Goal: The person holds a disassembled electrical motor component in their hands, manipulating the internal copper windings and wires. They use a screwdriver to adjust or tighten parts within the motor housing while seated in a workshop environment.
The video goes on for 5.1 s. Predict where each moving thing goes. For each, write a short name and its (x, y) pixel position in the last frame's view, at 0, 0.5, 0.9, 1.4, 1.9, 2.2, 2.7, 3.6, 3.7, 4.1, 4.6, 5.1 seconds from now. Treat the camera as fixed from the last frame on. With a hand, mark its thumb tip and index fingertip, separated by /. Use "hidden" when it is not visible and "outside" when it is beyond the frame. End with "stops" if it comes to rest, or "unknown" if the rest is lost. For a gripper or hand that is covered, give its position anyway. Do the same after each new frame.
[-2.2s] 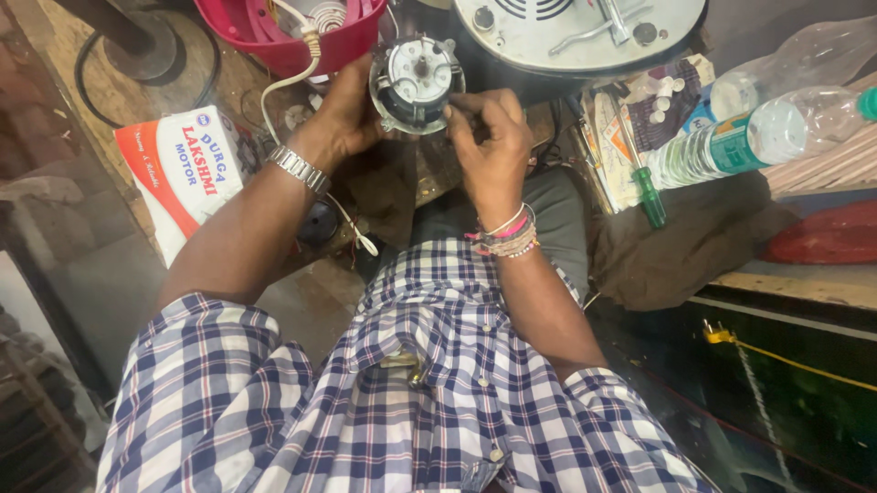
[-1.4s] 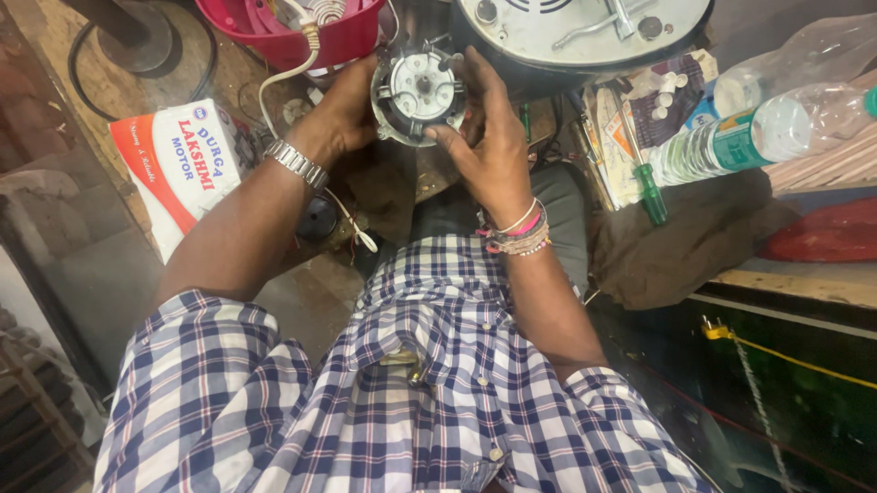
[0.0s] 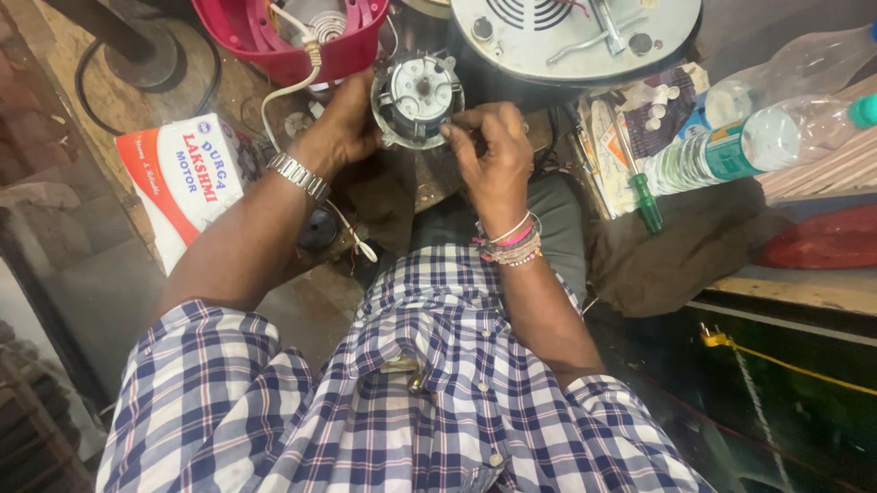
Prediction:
round metal electric motor: (418, 99) (419, 96) (422, 100) (424, 97) (424, 99) (423, 101) (421, 101) (410, 80) (411, 80) (419, 83) (418, 84) (418, 93)
right hand: (447, 128)/(461, 114) (450, 131)/(462, 109) (452, 133)/(464, 115) (454, 132)/(463, 115) (458, 131)/(464, 114) (453, 134)/(465, 119) (450, 135)/(462, 119) (471, 124)/(471, 114) (463, 129)/(464, 116) (446, 129)/(451, 116) (455, 123)/(456, 110) (461, 127)/(464, 103)

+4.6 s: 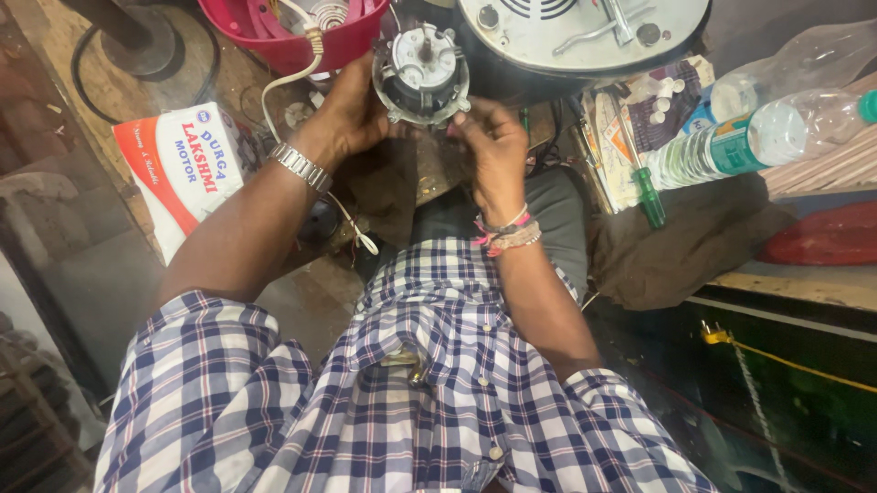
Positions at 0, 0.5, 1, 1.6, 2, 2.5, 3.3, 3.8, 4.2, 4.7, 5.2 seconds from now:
left hand: (383, 44)/(427, 62) (383, 46)/(425, 60) (389, 45)/(427, 62) (384, 42)/(427, 66) (375, 32)/(425, 53) (378, 24)/(436, 59) stops
right hand: (458, 115)/(459, 102) (464, 119)/(469, 94) (464, 102)/(470, 93) (462, 104)/(465, 91) (462, 99)/(463, 86) (458, 128)/(473, 84) (462, 119)/(461, 97) (465, 105)/(463, 94) (453, 115)/(486, 87) (446, 113)/(489, 85) (437, 118)/(482, 70)

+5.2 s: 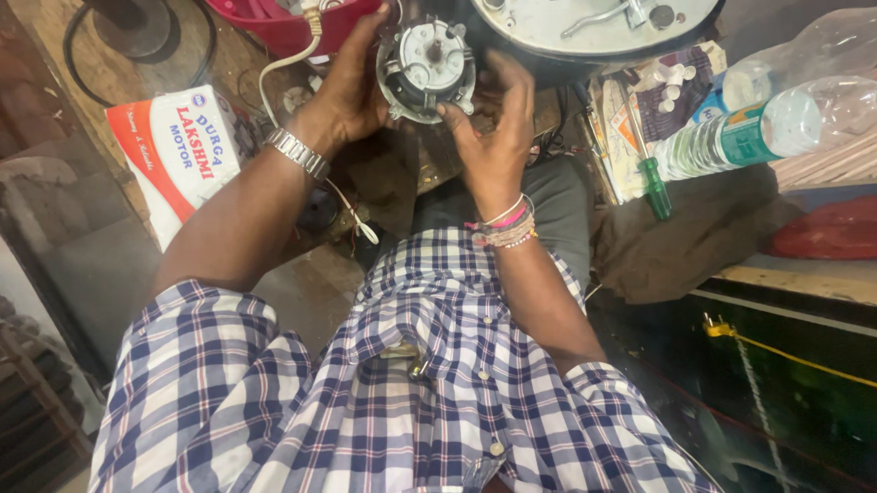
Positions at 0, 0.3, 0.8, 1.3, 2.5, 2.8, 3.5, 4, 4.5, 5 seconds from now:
right hand: (441, 105)/(489, 55) (436, 125)/(477, 43) (438, 130)/(474, 43) (464, 105)/(464, 91) (467, 99)/(476, 92) (465, 100)/(464, 84) (463, 100)/(464, 83) (460, 103)/(468, 85) (456, 101)/(467, 96) (462, 100)/(466, 92)

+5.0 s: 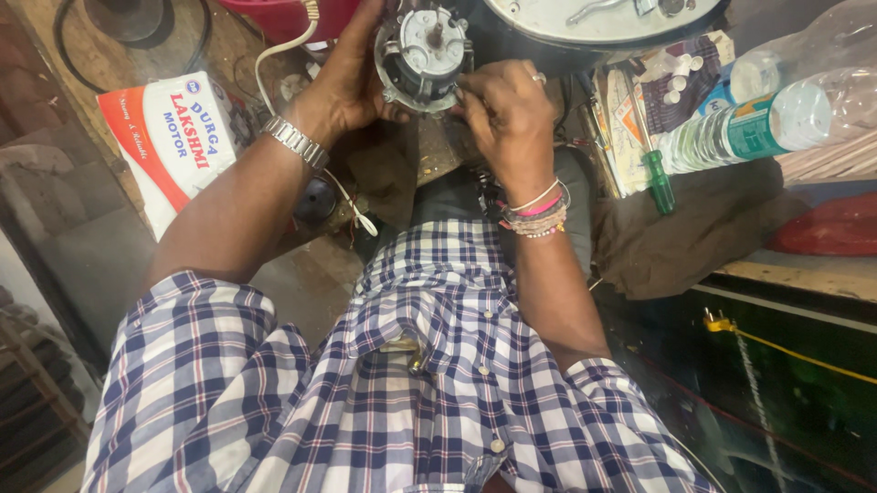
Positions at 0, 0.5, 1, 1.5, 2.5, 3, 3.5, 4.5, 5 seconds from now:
round metal electric motor: (425, 58) (423, 61) (424, 60) (426, 62) (420, 83) (411, 81) (419, 83) (429, 83) (429, 81)
left hand: outside/(435, 39) outside/(434, 38) outside/(439, 36) outside/(436, 35) (420, 116)/(429, 32) (406, 113)/(397, 44) (412, 120)/(415, 19) (421, 139)/(455, 72) (425, 132)/(441, 91)
right hand: (465, 91)/(469, 82) (459, 95)/(466, 80) (461, 94)/(472, 70) (456, 100)/(477, 80) (432, 133)/(461, 84) (410, 135)/(443, 99) (419, 129)/(440, 103) (432, 129)/(447, 98) (431, 129)/(446, 96)

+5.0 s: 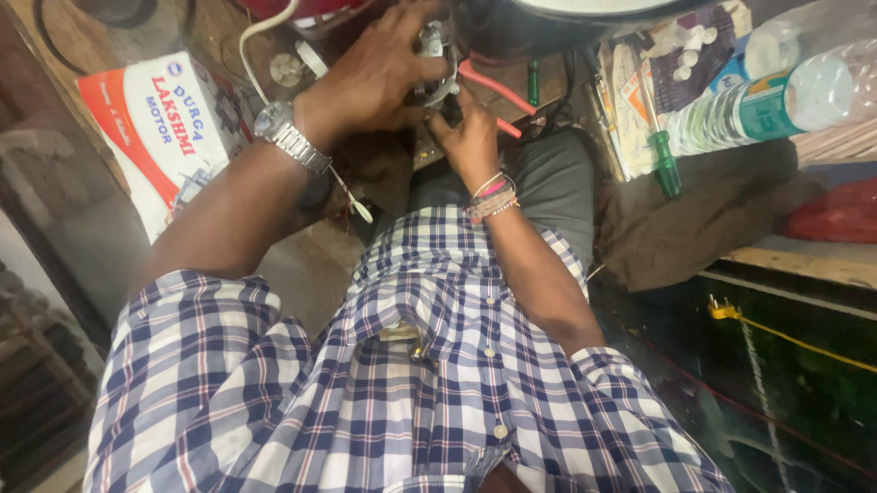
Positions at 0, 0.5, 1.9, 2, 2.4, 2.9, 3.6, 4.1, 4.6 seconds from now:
round metal electric motor: (428, 64) (423, 61) (425, 65) (425, 65) (425, 66) (417, 85) (419, 84) (427, 80) (436, 83)
left hand: (424, 118)/(440, 75) (435, 82)/(436, 57) (430, 81)/(437, 57) (432, 80)/(435, 58) (433, 82)/(435, 58) (413, 38)/(412, 30) (412, 37)/(414, 28) (415, 30)/(415, 22) (421, 29)/(419, 29)
right hand: (431, 115)/(446, 80) (424, 112)/(444, 73) (431, 113)/(440, 72) (431, 113)/(439, 73) (428, 115)/(442, 80) (434, 114)/(455, 78) (435, 113)/(458, 79) (453, 98)/(469, 68) (463, 86)/(466, 61)

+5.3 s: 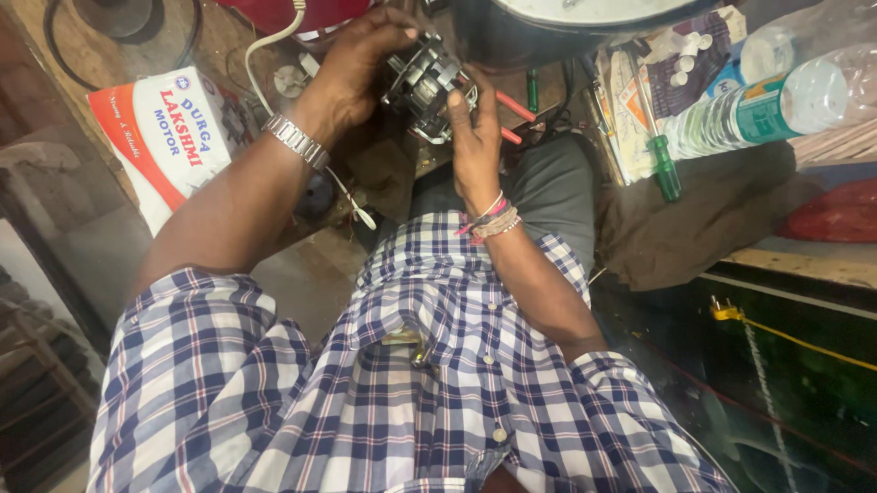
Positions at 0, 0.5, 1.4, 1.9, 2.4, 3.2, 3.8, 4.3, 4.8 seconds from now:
left hand: (412, 35)/(416, 29) (410, 42)/(416, 32) (432, 80)/(431, 44) (444, 114)/(444, 31) (429, 134)/(442, 47) (421, 124)/(441, 50) (418, 120)/(442, 45) (411, 118)/(440, 45) (406, 120)/(438, 45)
right hand: (456, 95)/(462, 66) (459, 99)/(460, 71) (460, 116)/(459, 80) (460, 116)/(461, 79) (464, 121)/(471, 104) (468, 116)/(473, 88) (456, 100)/(462, 89) (449, 97)/(454, 87) (436, 136)/(460, 93)

